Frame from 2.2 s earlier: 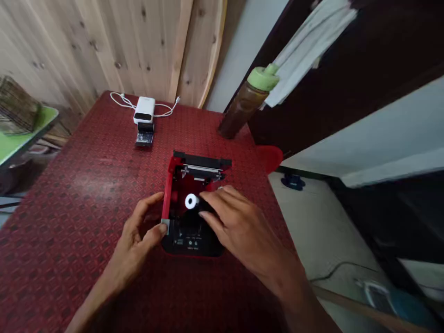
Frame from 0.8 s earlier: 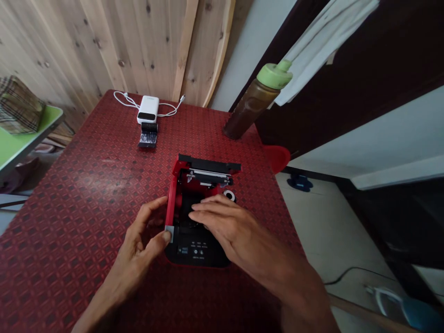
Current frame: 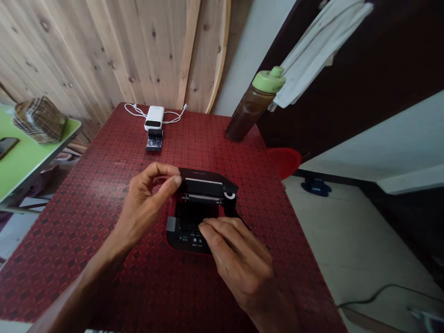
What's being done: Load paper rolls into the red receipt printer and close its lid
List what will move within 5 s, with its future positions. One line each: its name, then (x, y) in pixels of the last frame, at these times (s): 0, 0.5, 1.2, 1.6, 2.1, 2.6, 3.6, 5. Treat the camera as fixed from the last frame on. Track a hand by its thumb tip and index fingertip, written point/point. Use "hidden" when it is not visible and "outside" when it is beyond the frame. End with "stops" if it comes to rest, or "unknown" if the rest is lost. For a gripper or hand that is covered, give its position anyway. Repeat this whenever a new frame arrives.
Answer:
thicker black paper roll with white end: (194, 212) hidden hidden hidden hidden (193, 207) (270, 230) (229, 244)
left hand: (182, 174)/(178, 181) (178, 206)/(168, 183) (174, 214)/(172, 194) (175, 215)/(173, 196) (174, 214)/(170, 197) (171, 218)/(169, 197) stops
right hand: (211, 230)/(197, 229) (206, 228)/(201, 234) (222, 247)/(237, 220) (211, 250)/(227, 226) (210, 251)/(235, 223) (216, 214)/(202, 208) (257, 235)/(255, 218) (230, 201)/(226, 191)

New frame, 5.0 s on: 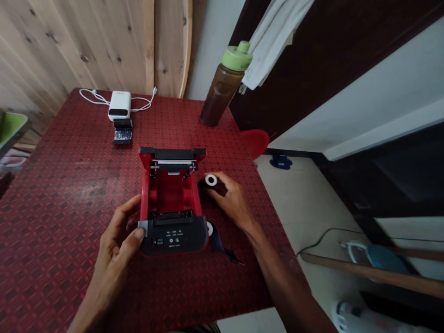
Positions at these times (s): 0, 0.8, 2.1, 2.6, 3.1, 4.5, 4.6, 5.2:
thinner black paper roll with white end: (210, 182) (168, 196) hidden (168, 199) (172, 213) hidden hidden (168, 202)
left hand: (144, 220)/(142, 196) (142, 221)/(145, 198) (126, 187)/(128, 171) (116, 172)/(124, 158) (152, 183)/(146, 177) (147, 221)/(144, 194) stops
right hand: (208, 188)/(204, 179) (178, 196)/(169, 200) unknown

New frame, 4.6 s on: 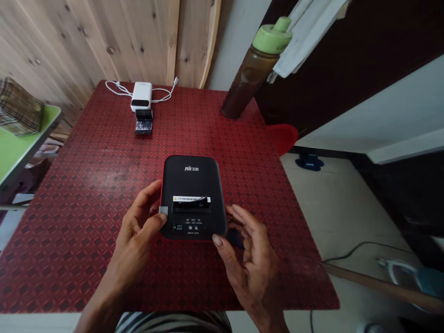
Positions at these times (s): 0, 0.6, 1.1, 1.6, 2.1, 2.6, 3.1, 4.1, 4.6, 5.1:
thicker black paper roll with white end: hidden hidden hidden hidden (227, 223) (227, 223) (228, 223) (188, 191) (187, 190) (183, 193)
thinner black paper roll with white end: hidden (188, 191) (184, 188) (195, 187) (238, 170) (223, 173) stops
right hand: (217, 232)/(229, 206) (224, 223)/(227, 201) (188, 186)/(180, 189) (208, 190)/(199, 185) (227, 175)/(231, 167) (226, 187)/(224, 172) (225, 224)/(230, 214) (199, 192)/(187, 194) (193, 183)/(184, 188) (196, 197)/(181, 209)

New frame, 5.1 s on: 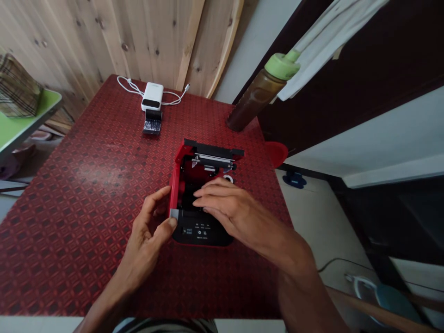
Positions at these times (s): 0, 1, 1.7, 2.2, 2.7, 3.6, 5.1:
thicker black paper roll with white end: (192, 197) hidden hidden hidden (203, 202) (189, 189) (228, 228)
left hand: (177, 211)/(173, 189) (190, 188)/(175, 166) (184, 195)/(175, 175) (179, 207)/(173, 182) (180, 205)/(174, 182) (177, 210)/(174, 184) (174, 211)/(172, 183)
right hand: (205, 203)/(189, 213) (219, 224)/(211, 232) (218, 232)/(215, 226) (213, 247)/(231, 224) (213, 246)/(231, 222) (195, 186)/(184, 185) (227, 232)/(221, 215)

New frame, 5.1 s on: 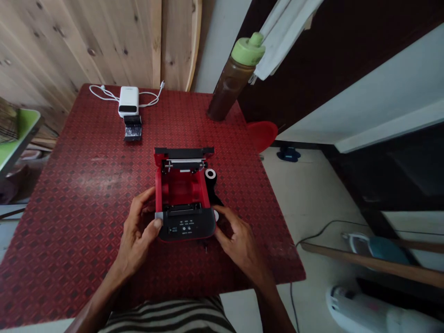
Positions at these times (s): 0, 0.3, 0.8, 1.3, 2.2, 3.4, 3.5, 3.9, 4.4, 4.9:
thinner black paper roll with white end: (210, 177) (210, 177) (211, 173) (189, 192) (176, 189) hidden hidden hidden hidden hidden
left hand: (159, 213)/(156, 187) (159, 214)/(156, 187) (159, 215)/(156, 188) (161, 215)/(157, 189) (161, 216)/(157, 190) (164, 194)/(153, 176) (165, 197)/(155, 177) (166, 197)/(160, 178) (163, 212)/(157, 188) (160, 208)/(156, 187)
right hand: (215, 221)/(208, 207) (231, 228)/(220, 216) (208, 180)/(205, 170) (203, 200)/(188, 192) (188, 187)/(173, 187) (196, 219)/(187, 215) (194, 218)/(186, 212) (194, 219)/(185, 208) (197, 235)/(214, 201) (194, 232)/(219, 198)

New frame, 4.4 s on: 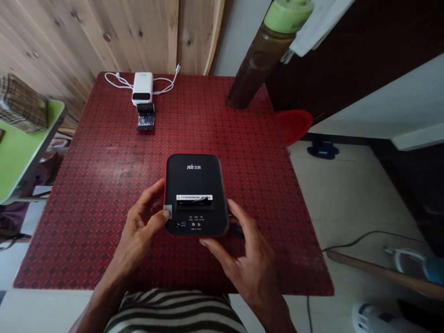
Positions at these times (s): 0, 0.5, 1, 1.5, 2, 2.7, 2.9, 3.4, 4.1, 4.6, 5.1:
thicker black paper roll with white end: (229, 213) (229, 213) (229, 213) (229, 213) (229, 213) (229, 213) (229, 213) (229, 212) (192, 187) (182, 182) (180, 184)
thinner black paper roll with white end: hidden hidden (190, 183) (181, 178) (184, 184) (232, 165) (228, 168) stops
right hand: (206, 233)/(228, 199) (204, 230)/(234, 195) (219, 220)/(224, 193) (188, 179)/(179, 179) (193, 184)/(185, 184) (225, 169)/(230, 163) (221, 174)/(223, 165) (229, 219)/(220, 206) (206, 190)/(194, 185) (194, 182)/(188, 184) (197, 187)/(180, 190)

